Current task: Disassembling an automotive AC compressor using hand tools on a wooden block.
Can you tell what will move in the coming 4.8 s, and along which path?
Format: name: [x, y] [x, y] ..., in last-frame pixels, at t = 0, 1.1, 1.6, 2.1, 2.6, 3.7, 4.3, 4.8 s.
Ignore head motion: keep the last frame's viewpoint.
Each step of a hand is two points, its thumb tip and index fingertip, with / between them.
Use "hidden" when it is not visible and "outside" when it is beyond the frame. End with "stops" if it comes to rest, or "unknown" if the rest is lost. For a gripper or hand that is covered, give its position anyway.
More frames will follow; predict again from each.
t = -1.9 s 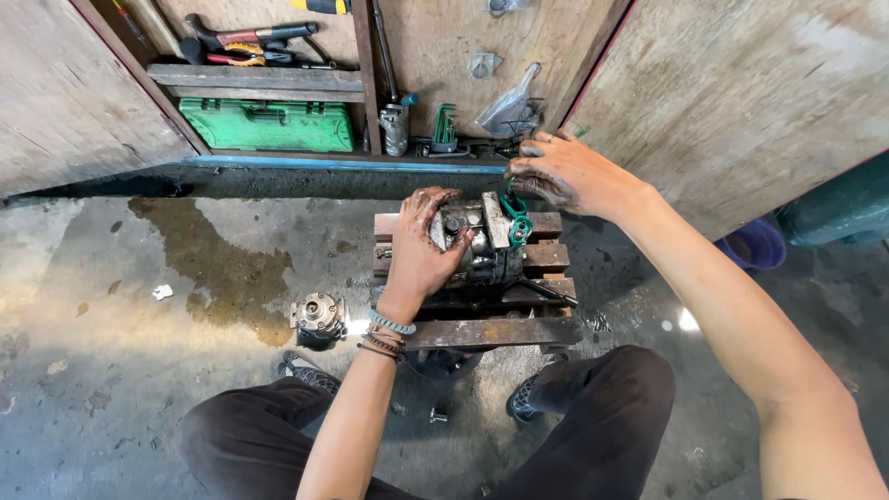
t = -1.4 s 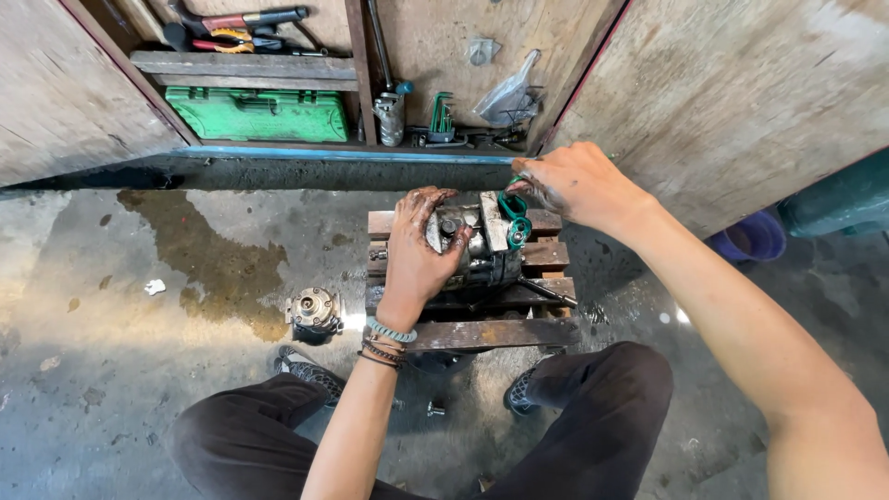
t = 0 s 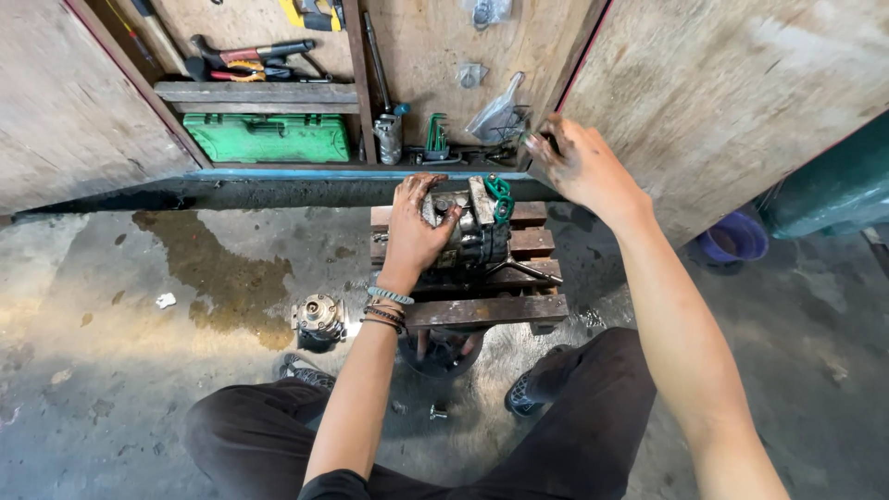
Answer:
long green hex key: [542, 150] [564, 242] [573, 257] [541, 221] [530, 224] [555, 237] stops
left hand: [459, 212]/[448, 183] [457, 209]/[445, 178] [442, 234]/[411, 187] [379, 249]/[379, 227] [382, 236]/[381, 230] [364, 239]/[359, 249] [407, 231]/[399, 229] [404, 222]/[400, 228]
right hand: [533, 140]/[539, 129] [545, 219]/[541, 213] [548, 231]/[547, 225] [535, 223]/[534, 213] [524, 232]/[530, 223] [501, 224]/[524, 178] [465, 218]/[495, 208] [469, 221]/[500, 210]

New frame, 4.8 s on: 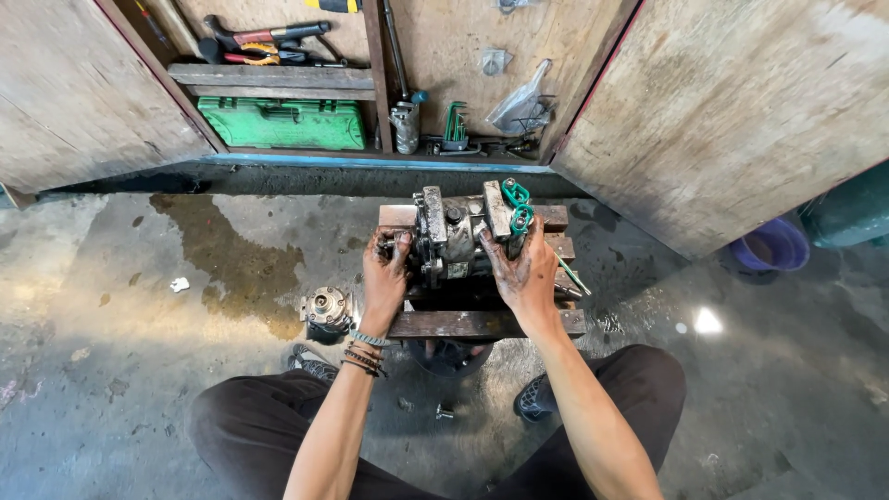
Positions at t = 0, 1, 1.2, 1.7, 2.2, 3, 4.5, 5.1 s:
left hand: [411, 232]/[406, 238] [436, 199]/[419, 211] [454, 196]/[430, 199] [441, 190]/[421, 192] [431, 180]/[414, 180] [417, 185]/[409, 186] [485, 199]/[474, 180] [493, 211]/[477, 188]
right hand: [479, 234]/[515, 223] [502, 230]/[519, 231] [506, 238]/[506, 247] [494, 240]/[504, 251] [504, 245]/[515, 246] [487, 289]/[506, 219] [434, 299]/[501, 276] [437, 288]/[516, 279]

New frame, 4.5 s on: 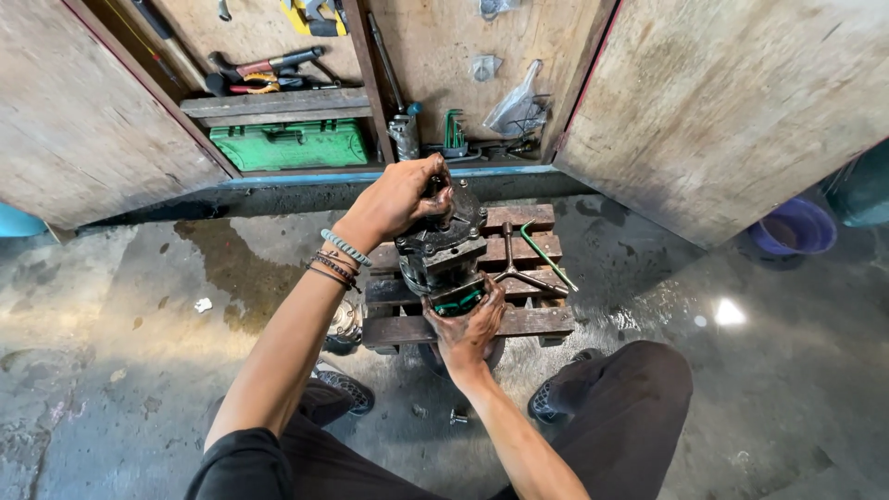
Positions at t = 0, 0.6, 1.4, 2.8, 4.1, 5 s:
metal AC compressor with green port caps: [442, 243] [445, 246] [427, 253] [417, 246] [391, 263] [406, 254]
left hand: [451, 200]/[439, 182] [458, 211]/[442, 190] [411, 220]/[408, 206] [413, 221]/[389, 181] [350, 241]/[353, 199] [354, 257]/[351, 191]
right hand: [417, 303]/[481, 276] [422, 291]/[498, 279] [411, 306]/[482, 286] [458, 307]/[472, 296] [403, 332]/[441, 237] [430, 305]/[447, 213]

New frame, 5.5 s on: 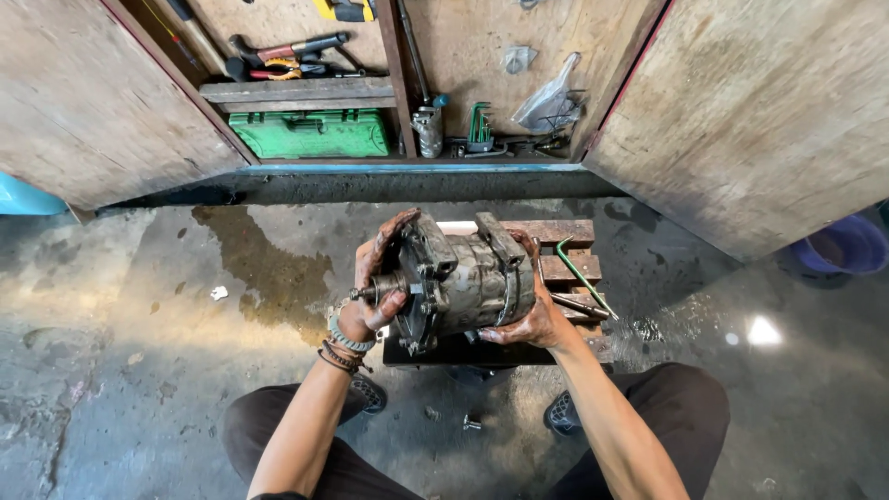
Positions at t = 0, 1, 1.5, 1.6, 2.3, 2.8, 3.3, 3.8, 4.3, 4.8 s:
metal AC compressor with green port caps: [456, 281] [440, 291] [442, 287] [440, 290] [436, 295] [474, 267] [486, 262] [479, 260] stops
left hand: [408, 299]/[392, 222] [389, 277]/[381, 261] [372, 295]/[367, 276] [361, 304]/[358, 286] [351, 328]/[357, 309] [361, 358]/[373, 338] [375, 374]/[395, 352] [390, 382]/[419, 361] [432, 282]/[468, 273] [435, 296]/[483, 289]
right hand: [470, 353]/[506, 252] [446, 366]/[502, 236] [468, 362]/[521, 245] [472, 374]/[532, 241] [453, 358]/[500, 241] [461, 317]/[496, 195] [459, 292]/[505, 195] [445, 270]/[501, 186] [450, 250]/[495, 178] [451, 254]/[498, 183]

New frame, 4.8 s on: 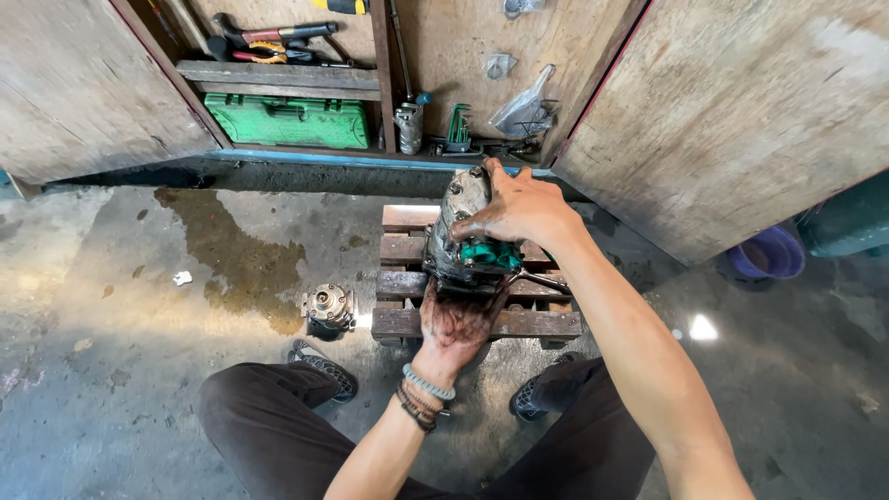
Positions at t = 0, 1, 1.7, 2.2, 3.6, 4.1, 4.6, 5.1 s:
Y-shaped socket wrench: [526, 275] [526, 275] [526, 275] [526, 275] [518, 273] [546, 263] [600, 243] [598, 208]
left hand: [431, 267]/[473, 265] [486, 300]/[423, 223] [479, 291]/[433, 211] [477, 286]/[429, 212] [447, 293]/[414, 203] [441, 286]/[419, 221] [401, 245]/[408, 214] [444, 275]/[424, 225]
right hand: [451, 224]/[494, 164] [421, 228]/[468, 167] [534, 253]/[539, 217] [539, 296]/[542, 266] [526, 283]/[517, 268] [549, 275]/[544, 261] [609, 247]/[593, 240] [569, 213]/[576, 197]

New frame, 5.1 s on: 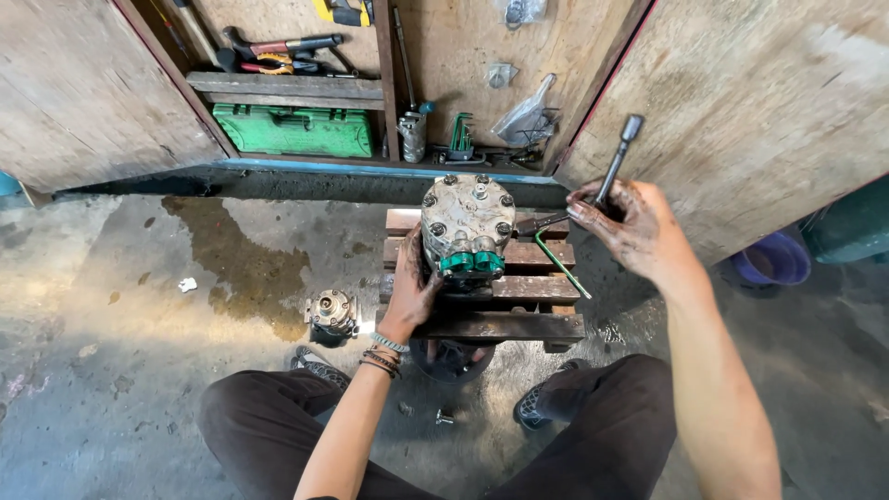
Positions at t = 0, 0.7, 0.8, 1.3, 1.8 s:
Y-shaped socket wrench: [599, 204] [529, 184] [524, 183] stops
left hand: [447, 273]/[427, 224] [476, 303]/[431, 221] [474, 302]/[424, 217] [479, 276]/[472, 157] [493, 280]/[476, 178]
right hand: [570, 210]/[577, 195] [529, 170]/[540, 185] [533, 170]/[539, 186] [521, 181]/[535, 180] [518, 194]/[540, 188]

